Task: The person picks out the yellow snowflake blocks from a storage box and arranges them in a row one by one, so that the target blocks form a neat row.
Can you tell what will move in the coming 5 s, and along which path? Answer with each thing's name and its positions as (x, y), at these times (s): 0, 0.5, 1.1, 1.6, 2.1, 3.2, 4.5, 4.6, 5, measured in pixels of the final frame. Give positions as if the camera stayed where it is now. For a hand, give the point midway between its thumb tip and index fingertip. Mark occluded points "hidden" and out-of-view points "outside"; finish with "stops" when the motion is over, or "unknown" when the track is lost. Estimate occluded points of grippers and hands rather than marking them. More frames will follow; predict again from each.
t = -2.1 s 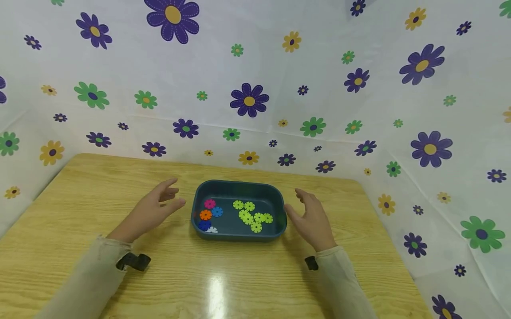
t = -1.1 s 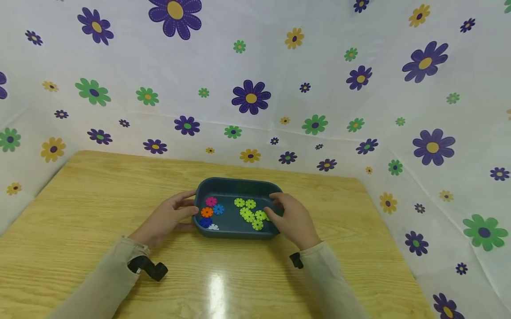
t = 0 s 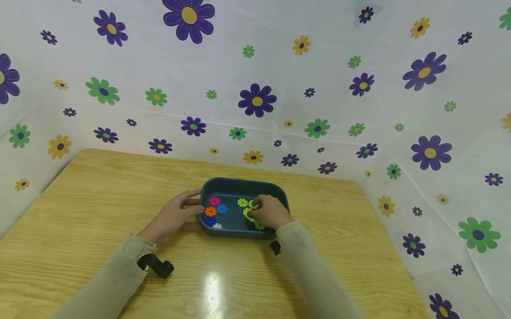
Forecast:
yellow snowflake block: (252, 217) (251, 216) (250, 214) (250, 212) (244, 210) (303, 212) (297, 216) stops
right hand: (251, 208) (247, 213) (250, 212) (250, 211) (244, 208) (300, 210) (296, 216) (296, 214) (284, 200)

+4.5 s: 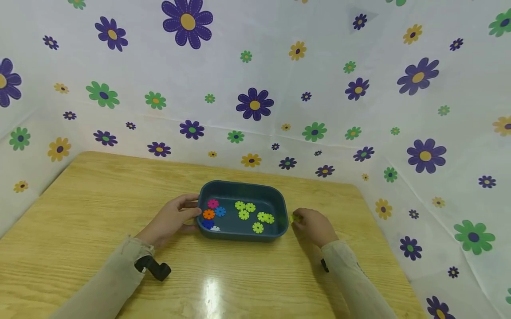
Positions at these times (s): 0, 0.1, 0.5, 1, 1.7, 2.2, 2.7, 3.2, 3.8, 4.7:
yellow snowflake block: (244, 214) (244, 214) (244, 214) (244, 214) (241, 215) (237, 218) (237, 217) (239, 204) (299, 210) (305, 220)
right hand: (293, 218) (294, 216) (281, 202) (253, 209) (244, 216) (241, 217) (243, 215) (246, 201) (302, 205) (307, 217)

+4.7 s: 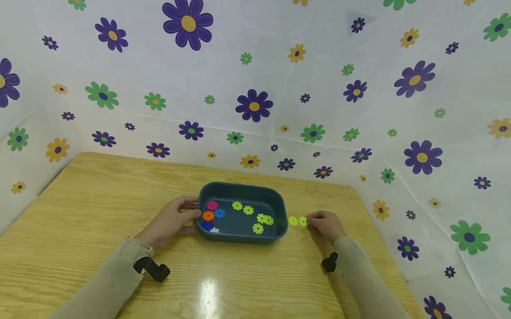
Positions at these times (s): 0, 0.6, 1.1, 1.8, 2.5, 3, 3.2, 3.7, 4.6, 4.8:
yellow snowflake block: (248, 210) (248, 210) (248, 210) (248, 210) (248, 210) (247, 210) (244, 212) (233, 216) stops
right hand: (306, 217) (306, 217) (301, 204) (273, 200) (252, 205) (248, 210) (248, 212) (243, 213) (235, 216) (237, 215)

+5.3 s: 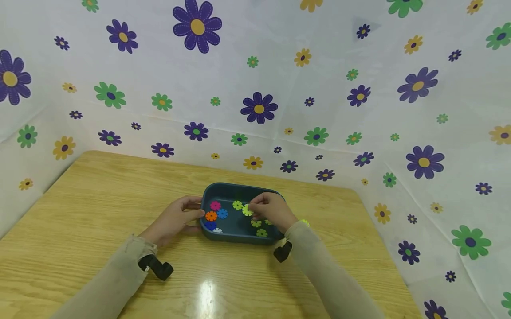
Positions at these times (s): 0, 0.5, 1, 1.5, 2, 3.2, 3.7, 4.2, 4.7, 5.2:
yellow snowflake block: (248, 210) (291, 205) (315, 220) (316, 223) stops
right hand: (251, 205) (293, 201) (316, 215) (316, 218) (315, 219) (307, 205) (288, 200) (265, 209) (255, 215) (254, 218)

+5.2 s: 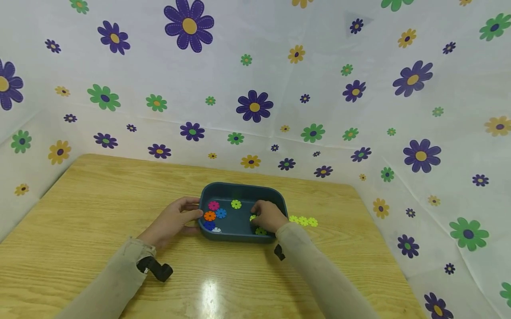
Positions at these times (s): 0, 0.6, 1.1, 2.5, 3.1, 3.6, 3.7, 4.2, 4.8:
yellow snowflake block: (254, 219) (250, 220) (253, 211) (323, 220) stops
right hand: (253, 216) (251, 214) (255, 204) (323, 215) (321, 216) (321, 214) (321, 212) (299, 201) (258, 201)

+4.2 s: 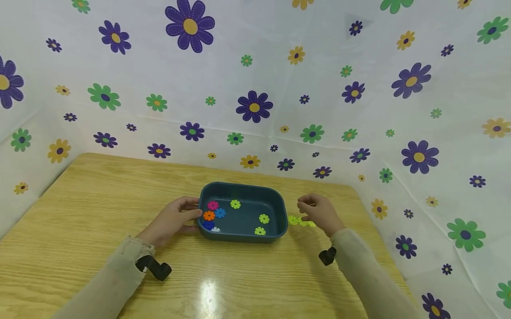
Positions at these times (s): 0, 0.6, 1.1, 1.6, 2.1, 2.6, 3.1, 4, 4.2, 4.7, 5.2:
yellow snowflake block: (235, 204) (235, 204) (235, 204) (231, 214) (230, 217) (230, 214) (234, 214) (266, 201) (286, 203) (325, 217) (330, 221)
right hand: (298, 201) (257, 201) (242, 201) (235, 208) (232, 215) (231, 216) (237, 211) (268, 196) (287, 198) (325, 211) (330, 216)

